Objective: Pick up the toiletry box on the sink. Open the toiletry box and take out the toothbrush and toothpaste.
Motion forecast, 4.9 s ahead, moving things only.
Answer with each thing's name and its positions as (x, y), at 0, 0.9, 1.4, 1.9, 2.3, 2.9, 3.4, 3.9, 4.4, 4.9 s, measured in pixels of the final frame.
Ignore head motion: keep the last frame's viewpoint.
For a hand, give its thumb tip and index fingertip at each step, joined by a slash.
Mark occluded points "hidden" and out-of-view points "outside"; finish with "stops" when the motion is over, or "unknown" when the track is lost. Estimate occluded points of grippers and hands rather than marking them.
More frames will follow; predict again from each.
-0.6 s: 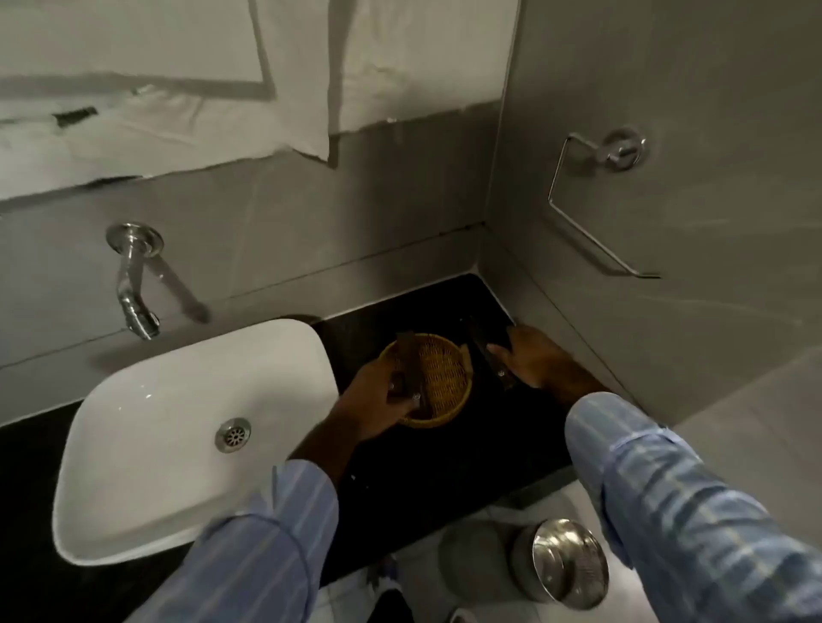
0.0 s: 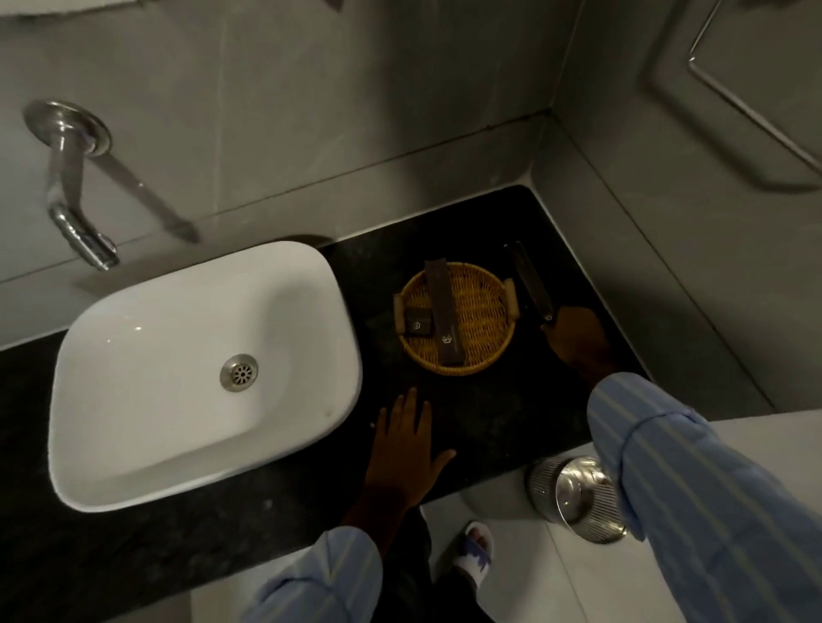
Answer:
long dark brown toiletry box: (533, 285) (574, 209) (630, 68) (640, 9) outside (665, 0) outside outside outside outside
white toothbrush: hidden hidden hidden hidden hidden hidden hidden hidden outside (470, 9)
small red and blue toothpaste tube: hidden hidden hidden hidden hidden hidden hidden (499, 95) (526, 44) (443, 104)
left hand: (453, 450)/(424, 402) (491, 242)/(446, 198) outside outside outside (476, 18)/outside (453, 51)/(489, 42) (513, 36)/(526, 55) (505, 47)/(498, 81) (434, 108)/(435, 122)
right hand: (543, 327)/(557, 325) (604, 279)/(619, 285) (685, 188)/(677, 170) (710, 139)/(696, 121) (635, 117)/(613, 167) (610, 6)/(597, 4) outside outside outside outside

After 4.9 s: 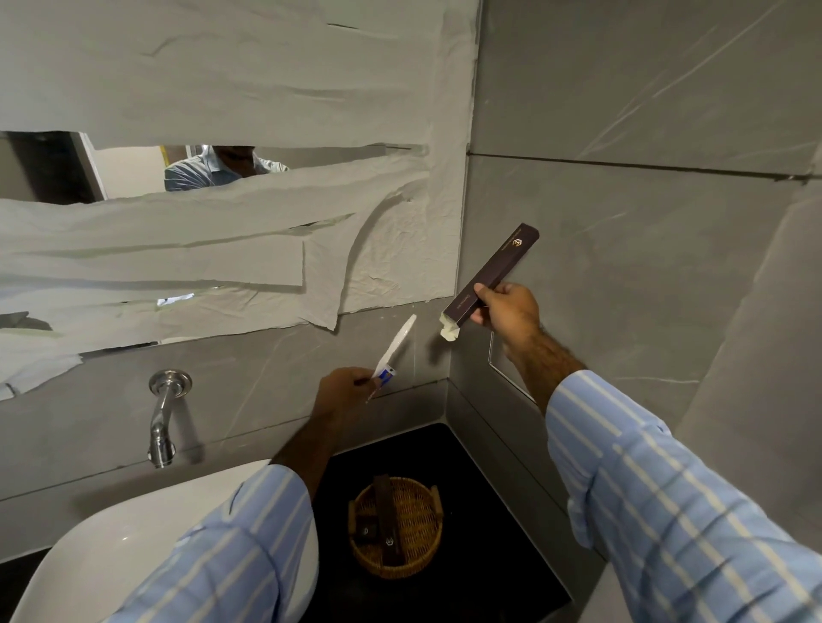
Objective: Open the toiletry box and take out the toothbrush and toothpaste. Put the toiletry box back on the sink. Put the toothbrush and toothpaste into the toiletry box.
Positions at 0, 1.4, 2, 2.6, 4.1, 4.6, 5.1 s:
long dark brown toiletry box: (491, 276) outside outside hidden hidden hidden hidden
white toothbrush: (392, 351) (523, 609) outside outside (423, 481) (416, 494) (418, 506)
small red and blue toothpaste tube: (383, 379) outside outside outside (404, 474) (400, 480) (403, 485)
left hand: (379, 380)/(380, 385) outside outside outside (406, 468)/(405, 464) (405, 478)/(402, 468) (405, 478)/(407, 470)
right hand: (479, 290)/(478, 296) outside outside outside (423, 466)/(423, 440) (424, 472)/(420, 462) (418, 478)/(422, 469)

